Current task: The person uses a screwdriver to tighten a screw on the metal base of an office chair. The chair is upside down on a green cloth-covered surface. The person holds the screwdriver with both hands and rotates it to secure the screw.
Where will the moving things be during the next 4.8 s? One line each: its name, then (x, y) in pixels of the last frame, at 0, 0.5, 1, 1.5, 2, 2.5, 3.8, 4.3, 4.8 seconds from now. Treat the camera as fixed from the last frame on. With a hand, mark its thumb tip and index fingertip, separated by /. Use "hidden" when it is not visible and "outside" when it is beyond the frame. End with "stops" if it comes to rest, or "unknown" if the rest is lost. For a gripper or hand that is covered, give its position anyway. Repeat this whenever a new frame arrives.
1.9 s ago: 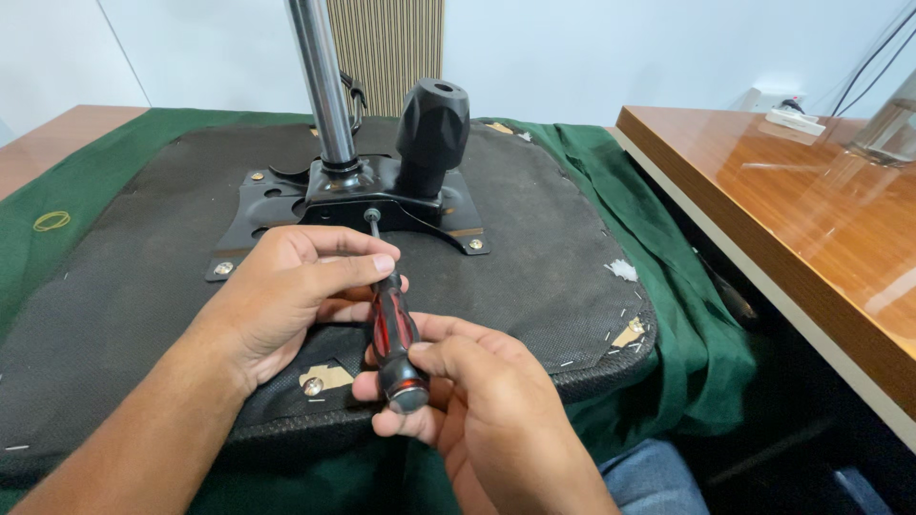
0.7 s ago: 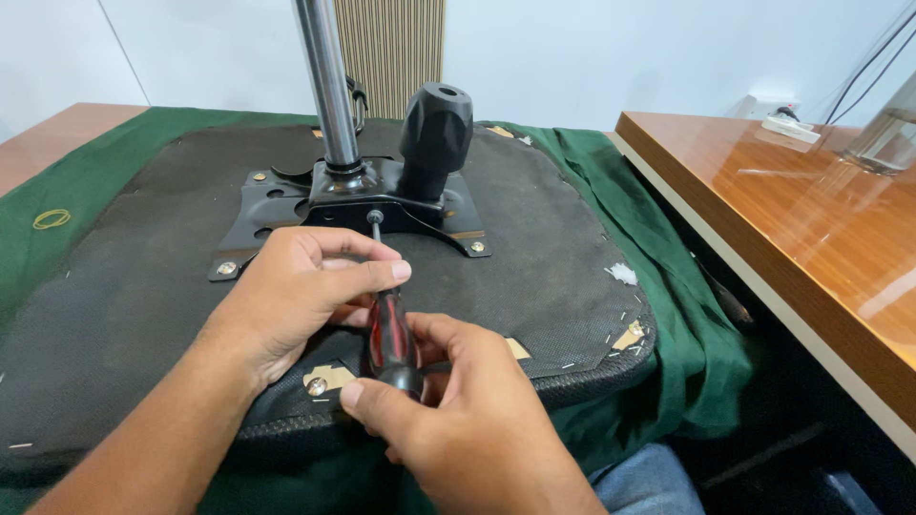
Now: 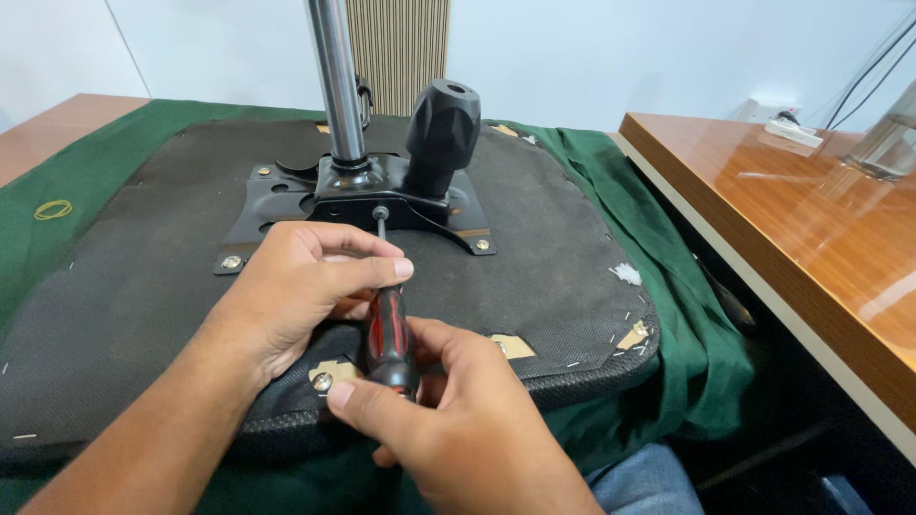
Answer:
red and black screwdriver: (389, 326) (393, 319) (394, 309) (386, 314) (389, 310) (391, 313) (393, 298) stops
left hand: (397, 266)/(402, 265) (381, 257)/(406, 255) (390, 248)/(400, 252) (390, 256)/(398, 253) (385, 253)/(408, 256) (391, 249)/(402, 255) (385, 245)/(392, 247) (375, 243)/(399, 240) (393, 248)/(398, 252)
right hand: (332, 390)/(346, 371) (407, 329)/(363, 331) (375, 346)/(358, 340) (351, 354)/(348, 361) (426, 320)/(370, 315) (362, 351)/(353, 352) (389, 321)/(368, 357) (424, 297)/(361, 312) (375, 322)/(378, 386)

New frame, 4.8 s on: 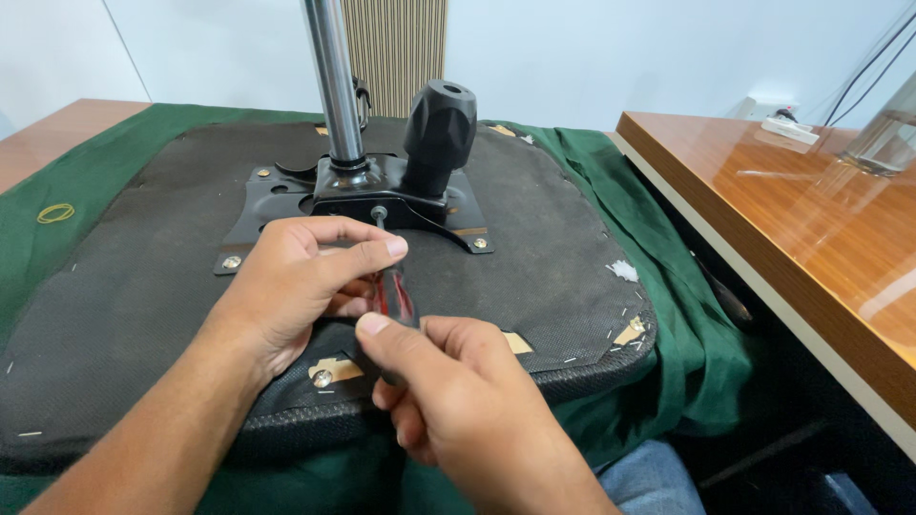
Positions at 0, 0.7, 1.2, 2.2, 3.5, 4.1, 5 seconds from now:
red and black screwdriver: (394, 299) (396, 310) (399, 287) (384, 297) (383, 330) (365, 326) (384, 317)
left hand: (392, 246)/(397, 250) (392, 253)/(399, 251) (383, 237)/(408, 237) (382, 242)/(405, 242) (401, 276)/(400, 273) (396, 262)/(394, 270) (383, 259)/(398, 258)
right hand: (374, 319)/(378, 383) (354, 363)/(375, 334) (423, 288)/(385, 313) (415, 304)/(361, 316) (335, 405)/(384, 310) (354, 398)/(383, 307) (375, 348)/(353, 319)

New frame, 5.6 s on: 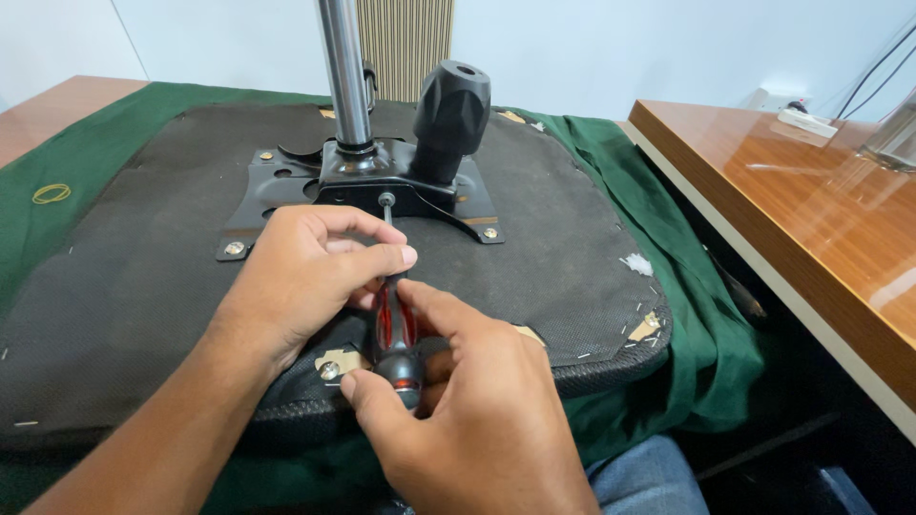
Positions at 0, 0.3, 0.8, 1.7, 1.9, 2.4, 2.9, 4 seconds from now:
red and black screwdriver: (394, 318) (396, 296) (381, 318) (383, 313) (386, 306) (387, 300) (395, 297) (388, 302)
left hand: (404, 254)/(406, 249) (393, 239)/(407, 246) (399, 244)/(401, 254) (398, 244)/(397, 245) (399, 237)/(401, 241) (392, 234)/(400, 234) (390, 232)/(406, 234) (378, 244)/(405, 241)
right hand: (364, 390)/(401, 307) (401, 322)/(398, 284) (344, 393)/(350, 318) (341, 390)/(371, 332) (350, 375)/(385, 327) (365, 346)/(407, 300) (376, 337)/(405, 285) (388, 346)/(399, 290)

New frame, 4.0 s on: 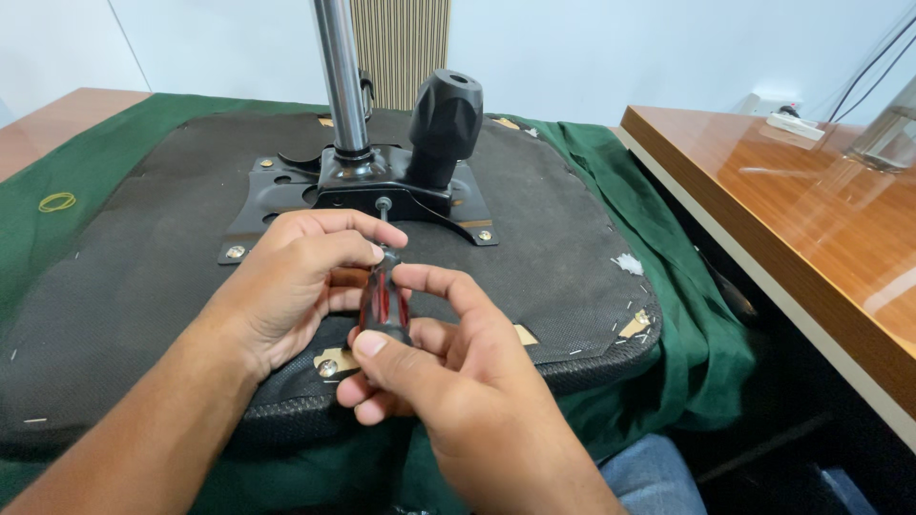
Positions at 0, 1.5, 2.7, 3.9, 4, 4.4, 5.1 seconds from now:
right hand: (382, 343)/(394, 291) (356, 357)/(363, 292) (366, 352)/(353, 288) (348, 394)/(358, 320) (343, 385)/(361, 308) (363, 361)/(367, 288) (381, 345)/(381, 288)

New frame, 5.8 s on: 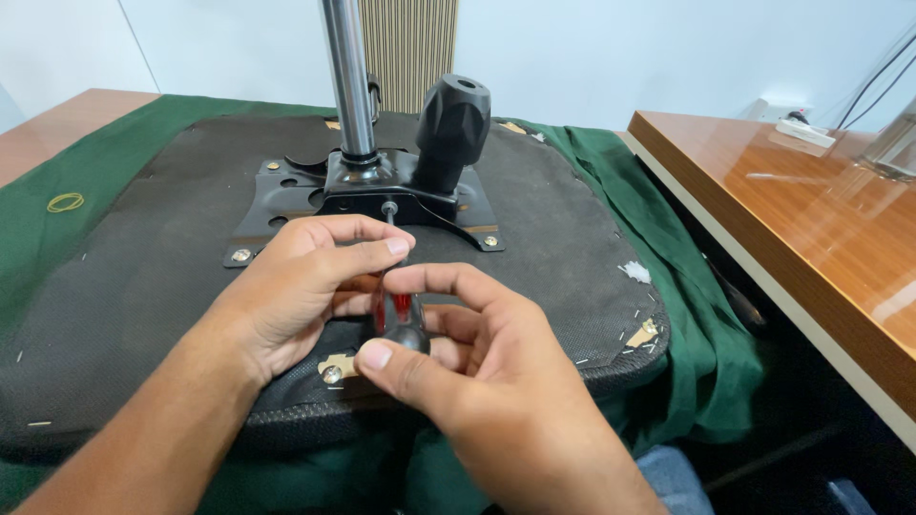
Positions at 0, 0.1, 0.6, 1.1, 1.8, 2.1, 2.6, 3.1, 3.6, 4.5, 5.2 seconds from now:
red and black screwdriver: (396, 305) (397, 304) (393, 317) (395, 306) (393, 312) (385, 314) (389, 305) (382, 305) (389, 301) (389, 319) (389, 323)
right hand: (371, 355)/(378, 291) (381, 350)/(379, 288) (367, 392)/(376, 324) (370, 361)/(370, 302) (362, 366)/(359, 316) (357, 370)/(355, 324) (382, 341)/(380, 303) (351, 357)/(361, 303) (346, 369)/(370, 300) (352, 380)/(366, 312) (361, 367)/(359, 326)

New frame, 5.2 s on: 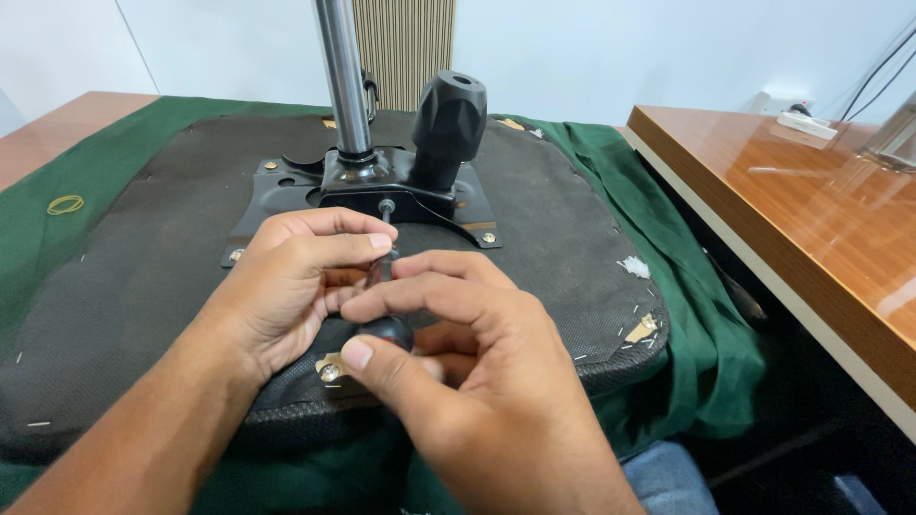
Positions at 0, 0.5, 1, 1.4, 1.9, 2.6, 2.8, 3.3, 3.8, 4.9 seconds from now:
red and black screwdriver: (384, 320) (390, 320) (391, 328) (397, 324) (394, 297) (386, 298) (383, 299) (387, 295) (385, 295) (395, 292)
right hand: (355, 364)/(352, 324) (363, 367)/(364, 327) (356, 361)/(340, 326) (367, 361)/(349, 325) (367, 354)/(372, 290) (361, 364)/(371, 290) (357, 373)/(368, 292) (358, 362)/(384, 283) (360, 355)/(364, 277) (372, 339)/(371, 286)

